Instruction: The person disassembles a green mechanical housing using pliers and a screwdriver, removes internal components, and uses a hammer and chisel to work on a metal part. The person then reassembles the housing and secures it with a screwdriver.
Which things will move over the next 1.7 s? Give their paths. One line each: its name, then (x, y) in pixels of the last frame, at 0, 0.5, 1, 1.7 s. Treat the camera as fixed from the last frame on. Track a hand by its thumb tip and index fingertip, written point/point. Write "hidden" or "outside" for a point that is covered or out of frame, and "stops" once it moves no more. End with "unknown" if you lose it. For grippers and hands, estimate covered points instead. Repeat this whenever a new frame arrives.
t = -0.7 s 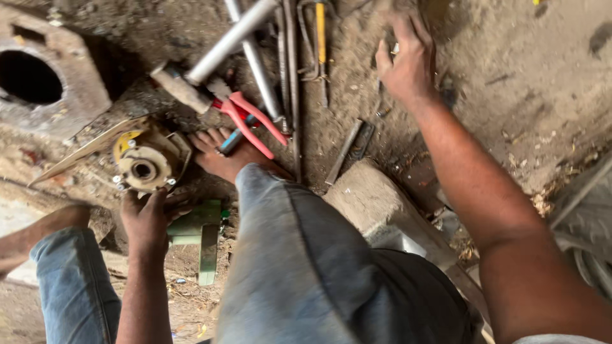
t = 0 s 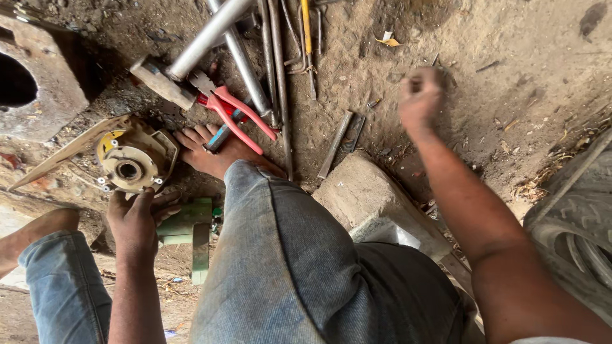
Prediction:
right hand: (406, 81)/(412, 76) (428, 97)/(447, 80) (374, 110)/(379, 99) (320, 81)/(326, 82)

